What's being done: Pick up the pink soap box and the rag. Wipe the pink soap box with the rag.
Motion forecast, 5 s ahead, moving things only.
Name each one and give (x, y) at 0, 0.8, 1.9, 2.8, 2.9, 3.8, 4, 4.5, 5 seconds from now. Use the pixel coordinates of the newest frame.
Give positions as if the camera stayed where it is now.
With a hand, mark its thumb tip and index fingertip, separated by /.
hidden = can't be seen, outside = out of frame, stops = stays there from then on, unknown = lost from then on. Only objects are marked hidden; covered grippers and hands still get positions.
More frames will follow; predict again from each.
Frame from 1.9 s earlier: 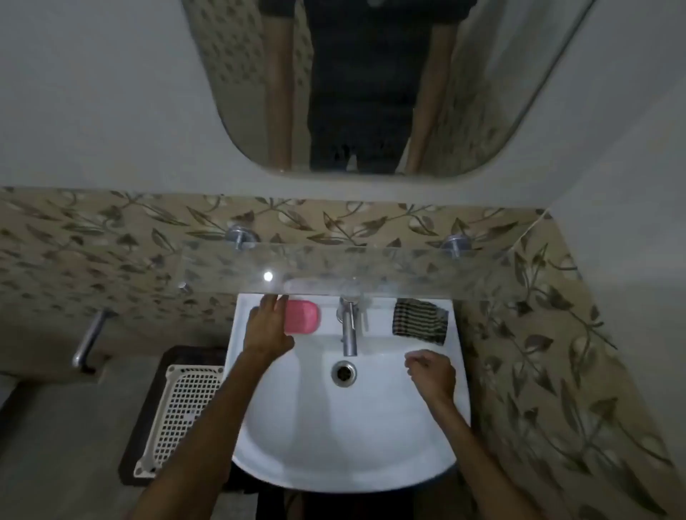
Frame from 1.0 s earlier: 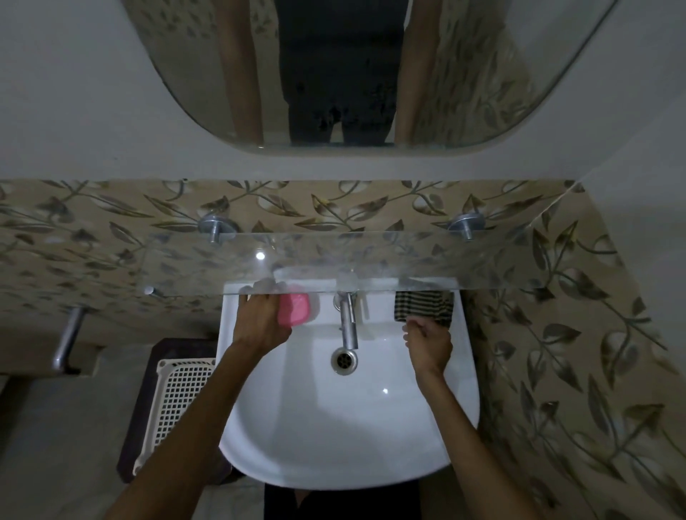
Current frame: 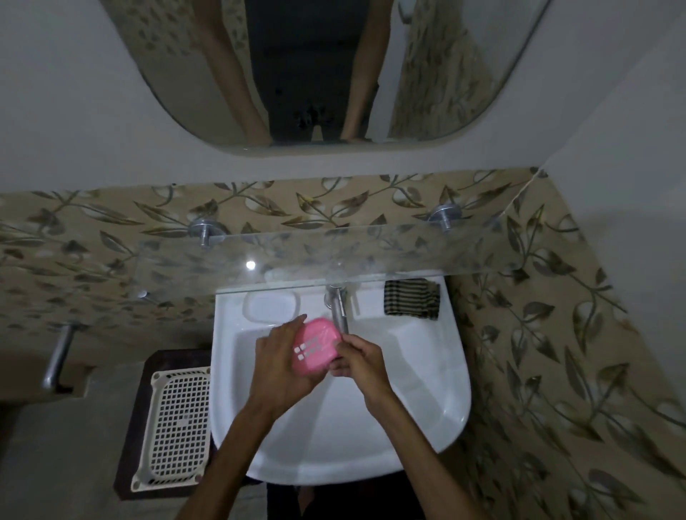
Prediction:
pink plastic soap box: (315, 345) (334, 362) (314, 375) (304, 385) (302, 385) (300, 373) (319, 360) (263, 336) (271, 346)
dark green checked rag: (412, 298) (412, 298) (399, 298) (362, 301) (363, 301) (397, 351) (401, 345) (361, 312) (343, 327)
left hand: (332, 372)/(306, 320) (325, 353)/(344, 331) (306, 364)/(315, 345) (297, 373)/(307, 354) (294, 374)/(304, 355) (289, 358)/(305, 330) (309, 355)/(331, 308) (246, 331)/(273, 267) (266, 361)/(296, 267)
right hand: (335, 344)/(330, 341) (362, 345)/(354, 359) (415, 294)/(413, 292) (373, 307)/(370, 303) (383, 298)/(380, 298) (392, 343)/(405, 322) (390, 344)/(402, 298) (340, 319)/(336, 314) (322, 325)/(324, 309)

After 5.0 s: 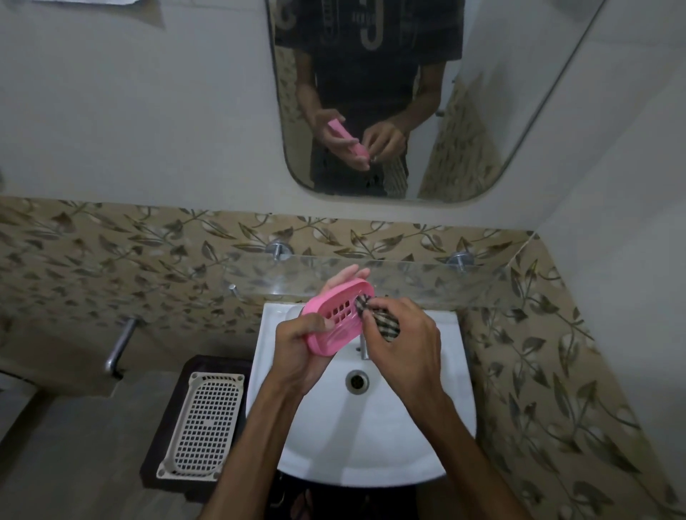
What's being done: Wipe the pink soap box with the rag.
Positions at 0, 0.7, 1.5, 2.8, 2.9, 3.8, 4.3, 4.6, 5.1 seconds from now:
pink plastic soap box: (338, 316) (337, 309) (360, 304) (351, 293) (352, 289) (381, 285) (383, 283) (382, 283) (378, 282)
dark green checked rag: (381, 319) (373, 326) (402, 308) (391, 309) (381, 315) (401, 307) (404, 321) (415, 376) (401, 363)
left hand: (336, 322)/(356, 271) (326, 315)/(352, 268) (357, 315)/(381, 263) (346, 301)/(373, 256) (348, 296)/(377, 251) (376, 293)/(400, 247) (386, 291)/(399, 250) (383, 281)/(392, 250) (378, 290)/(384, 249)
right hand: (368, 313)/(370, 302) (356, 321)/(357, 308) (386, 301)/(385, 297) (375, 304)/(370, 295) (373, 306)/(370, 294) (395, 306)/(387, 286) (389, 312)/(381, 292) (394, 299)/(392, 275) (389, 299)/(387, 285)

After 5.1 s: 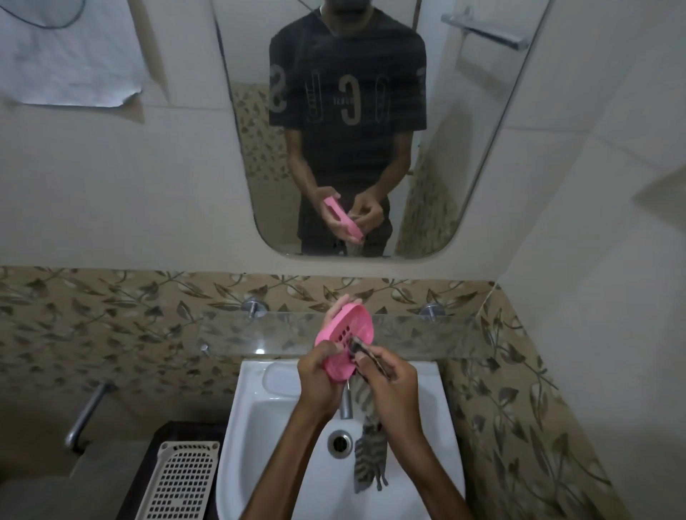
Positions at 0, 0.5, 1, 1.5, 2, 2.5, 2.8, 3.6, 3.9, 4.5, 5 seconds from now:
pink plastic soap box: (344, 340) (345, 350) (327, 312) (336, 313) (337, 312) (337, 319) (340, 321) (343, 321) (338, 320) (360, 320) (335, 317)
dark green checked rag: (369, 423) (371, 401) (349, 354) (349, 354) (348, 348) (342, 342) (368, 320) (361, 343) (351, 365) (355, 411) (358, 355)
left hand: (344, 348)/(350, 306) (348, 348)/(358, 334) (327, 314)/(348, 296) (333, 315)/(351, 301) (337, 312)/(351, 302) (330, 317)/(353, 306) (336, 316)/(357, 306) (333, 322)/(352, 313) (336, 328)/(345, 321) (364, 336)/(368, 291) (340, 318)/(356, 306)
right hand: (357, 356)/(352, 342) (358, 356)/(356, 350) (336, 344)/(328, 330) (338, 345)/(333, 339) (339, 343)/(330, 335) (347, 339)/(337, 331) (362, 322)/(355, 313) (350, 345)/(345, 340) (337, 360)/(328, 352) (346, 356)/(340, 354) (349, 350)/(341, 342)

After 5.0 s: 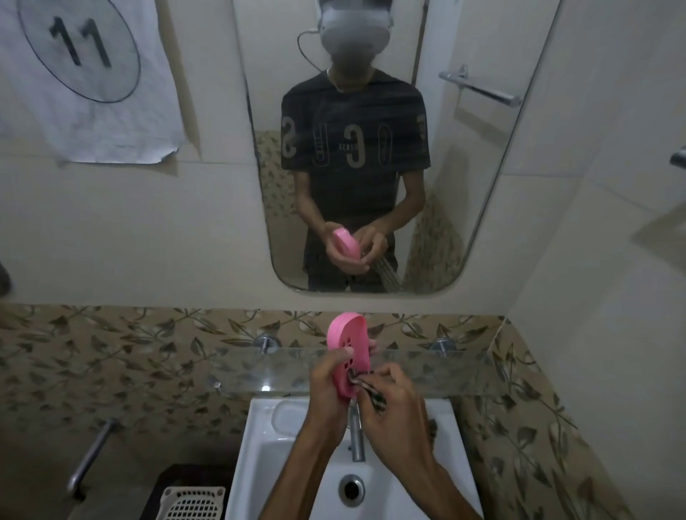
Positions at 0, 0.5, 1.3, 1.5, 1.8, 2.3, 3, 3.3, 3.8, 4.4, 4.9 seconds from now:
pink plastic soap box: (348, 353) (347, 353) (341, 362) (338, 363) (337, 368) (338, 361) (342, 357) (346, 354) (346, 352) (344, 361) (346, 355)
dark green checked rag: (372, 392) (371, 391) (372, 395) (367, 398) (379, 386) (372, 389) (373, 383) (382, 371) (386, 448) (382, 380) (377, 381)
left hand: (354, 354)/(369, 342) (348, 356)/(370, 336) (341, 372)/(360, 344) (337, 370)/(356, 340) (336, 376)/(357, 342) (337, 371)/(358, 335) (337, 364)/(360, 333) (348, 368)/(368, 340) (348, 371)/(359, 359) (337, 351)/(361, 340) (343, 365)/(366, 323)
right hand: (362, 387)/(355, 378) (362, 386)/(358, 382) (359, 391)/(358, 390) (358, 391)/(356, 390) (363, 384)/(362, 381) (359, 387)/(353, 372) (367, 383)/(359, 373) (373, 373)/(371, 373) (361, 378)/(356, 377) (370, 379)/(361, 370) (365, 374)/(362, 370)

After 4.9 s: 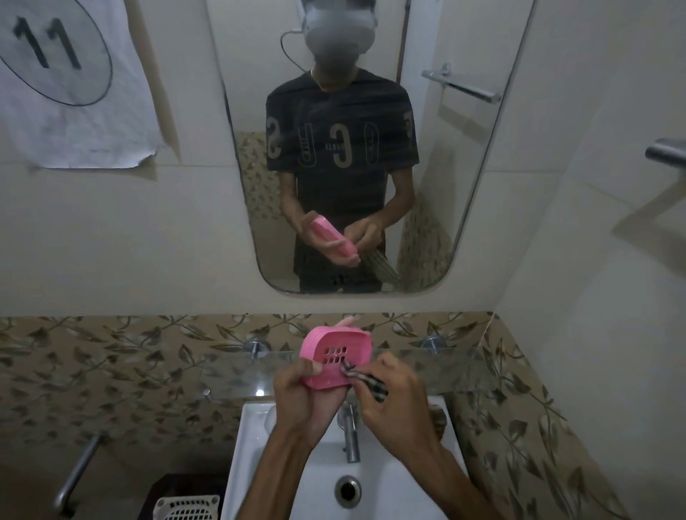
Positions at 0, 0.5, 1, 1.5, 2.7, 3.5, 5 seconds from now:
pink plastic soap box: (336, 357) (334, 358) (339, 363) (340, 362) (343, 372) (342, 378) (347, 382)
dark green checked rag: (368, 382) (371, 379) (377, 379) (369, 375) (380, 383) (367, 402) (368, 408)
left hand: (332, 367)/(355, 324) (336, 362)/(349, 327) (339, 368)/(353, 329) (335, 357)/(356, 331) (342, 374)/(355, 336) (341, 380)/(355, 343) (344, 380)/(358, 348)
right hand: (355, 376)/(353, 371) (356, 374)/(357, 376) (361, 375)/(365, 378) (360, 375)/(353, 360) (365, 381)/(368, 384) (350, 398)/(353, 395) (354, 408)/(346, 395)

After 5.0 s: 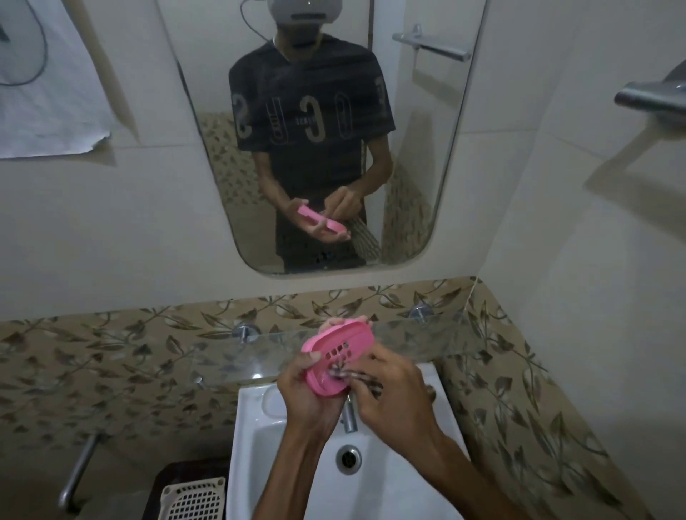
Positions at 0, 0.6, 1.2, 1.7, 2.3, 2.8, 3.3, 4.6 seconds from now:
pink plastic soap box: (337, 355) (341, 353) (344, 355) (344, 348) (333, 342) stops
dark green checked rag: (359, 378) (378, 362) (379, 430) (374, 356) (365, 329) (358, 351) (352, 379) (369, 402)
left hand: (332, 353)/(345, 322) (344, 361)/(355, 327) (354, 367)/(356, 336) (337, 355)/(344, 304) (326, 355)/(342, 328) (322, 358)/(339, 330) stops
right hand: (346, 380)/(336, 368) (359, 361)/(367, 370) (350, 368)/(350, 374) (360, 355)/(357, 351) (356, 328)/(358, 324) (347, 350)/(350, 347) (333, 379)/(337, 374) (345, 360)/(339, 350)

